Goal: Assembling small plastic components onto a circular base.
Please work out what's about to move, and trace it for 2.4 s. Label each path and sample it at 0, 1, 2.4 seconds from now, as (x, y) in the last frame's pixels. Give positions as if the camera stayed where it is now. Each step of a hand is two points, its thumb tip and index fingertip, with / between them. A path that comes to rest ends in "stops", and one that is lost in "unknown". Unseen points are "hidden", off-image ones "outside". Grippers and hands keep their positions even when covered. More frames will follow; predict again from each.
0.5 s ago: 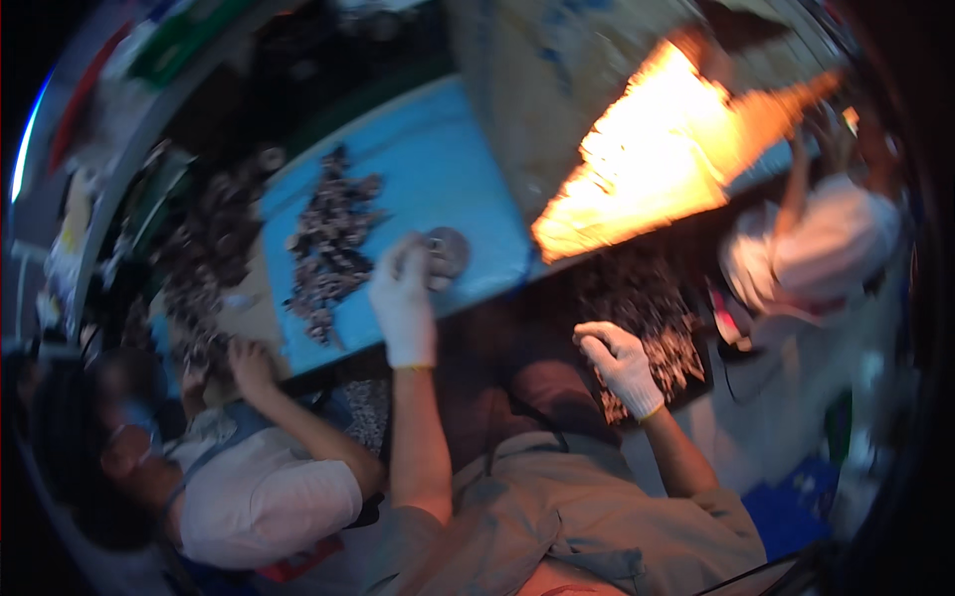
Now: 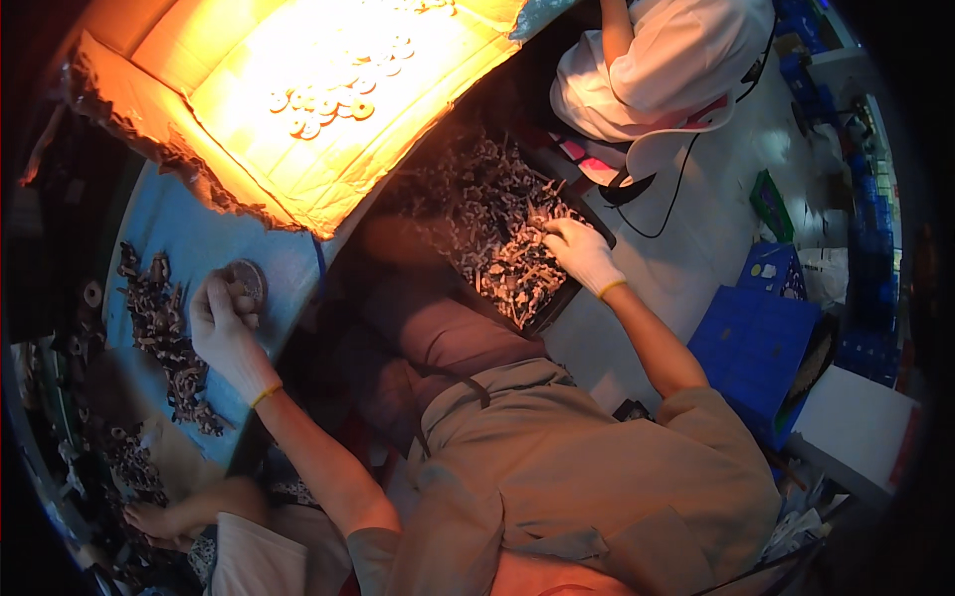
left hand: (216, 277)/(222, 270) (244, 288)/(216, 277) (247, 273)/(236, 261)
right hand: (551, 239)/(551, 229) (517, 280)/(501, 272) (228, 284)/(221, 262)

